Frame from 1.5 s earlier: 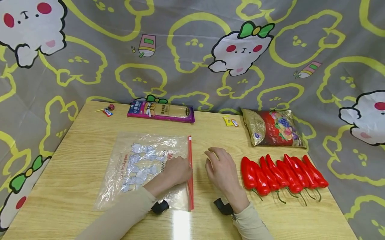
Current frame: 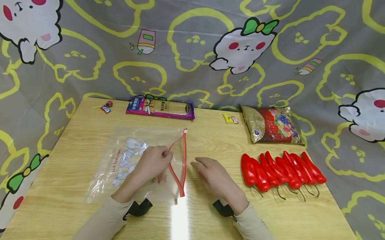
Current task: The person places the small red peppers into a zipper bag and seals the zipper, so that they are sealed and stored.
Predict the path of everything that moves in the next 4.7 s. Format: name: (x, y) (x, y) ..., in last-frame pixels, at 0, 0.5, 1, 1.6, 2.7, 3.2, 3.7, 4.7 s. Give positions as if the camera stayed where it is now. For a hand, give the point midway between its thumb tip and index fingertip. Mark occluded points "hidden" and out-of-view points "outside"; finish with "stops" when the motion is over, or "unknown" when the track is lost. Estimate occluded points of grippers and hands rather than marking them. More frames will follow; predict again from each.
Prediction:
small red pepper: (248, 170) (247, 168) (238, 166) (180, 169) (165, 176) stops
small red pepper: (260, 175) (260, 175) (260, 175) (260, 175) (260, 175) (260, 175) (258, 170) (224, 161)
right hand: (202, 167) (254, 168) (246, 171) (195, 171) (176, 172) (232, 158) (262, 170) (232, 162)

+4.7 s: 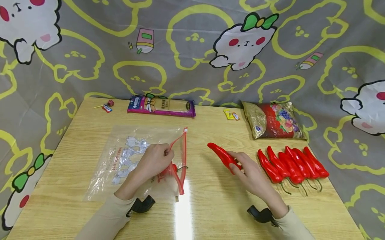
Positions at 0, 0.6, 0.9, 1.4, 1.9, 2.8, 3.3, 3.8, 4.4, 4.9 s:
small red pepper: (224, 157) (186, 156) (179, 157) (175, 159) stops
small red pepper: (269, 167) (269, 167) (269, 167) (269, 167) (269, 167) (263, 161) (262, 162) (260, 160) (202, 155) (179, 149)
right hand: (234, 158) (196, 158) (185, 158) (179, 158) (179, 160) (271, 159) (272, 166) (266, 163) (217, 157) (194, 150)

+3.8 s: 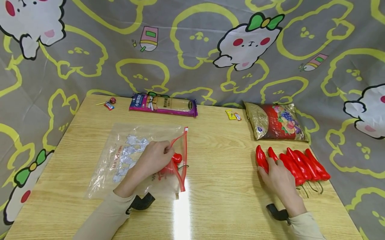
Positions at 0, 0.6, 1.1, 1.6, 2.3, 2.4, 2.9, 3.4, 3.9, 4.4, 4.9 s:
small red pepper: (262, 161) (206, 155) (182, 149) (173, 145) stops
small red pepper: (274, 157) (274, 157) (274, 157) (274, 157) (274, 157) (274, 157) (274, 157) (277, 163) (278, 164) (239, 154) (186, 175)
right hand: (268, 164) (219, 157) (196, 150) (186, 148) (188, 150) (191, 150) (249, 151) (287, 167) (287, 172) (253, 158) (204, 172)

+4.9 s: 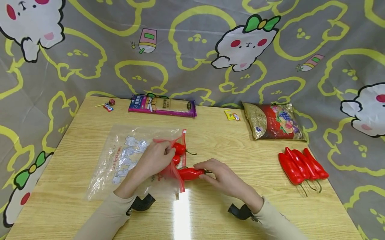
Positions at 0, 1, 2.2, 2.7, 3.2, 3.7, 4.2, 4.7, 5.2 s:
small red pepper: (185, 174) (164, 179) (158, 182) stops
small red pepper: (291, 169) (291, 169) (288, 168) (285, 166) (269, 154) (200, 159) (181, 166) (168, 170) (164, 173)
right hand: (203, 172) (180, 178) (303, 162) (294, 169) (274, 158) (215, 161) (192, 166) (182, 167) (204, 154)

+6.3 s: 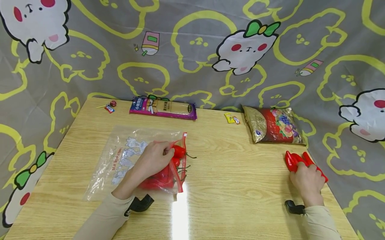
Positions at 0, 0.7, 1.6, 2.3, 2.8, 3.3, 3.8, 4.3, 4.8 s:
small red pepper: (292, 163) (282, 158) (181, 154) (176, 153) stops
small red pepper: (300, 160) (300, 160) (300, 160) (300, 160) (300, 160) (298, 161) (297, 162) (294, 165) (252, 150)
right hand: (302, 171) (289, 163) (194, 154) (183, 153) (242, 147) (306, 166) (305, 169) (303, 169) (258, 148)

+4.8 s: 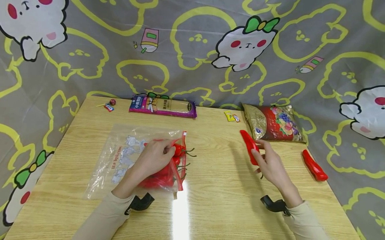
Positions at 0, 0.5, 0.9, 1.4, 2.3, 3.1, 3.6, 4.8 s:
small red pepper: (251, 147) (192, 156) (178, 156) (175, 156) hidden hidden hidden hidden
small red pepper: (315, 166) (315, 166) (315, 166) (315, 166) (305, 155) (308, 160) (294, 144) (183, 157)
right hand: (258, 146) (205, 158) (185, 156) (185, 156) (315, 148) (314, 165) (299, 144) (199, 155)

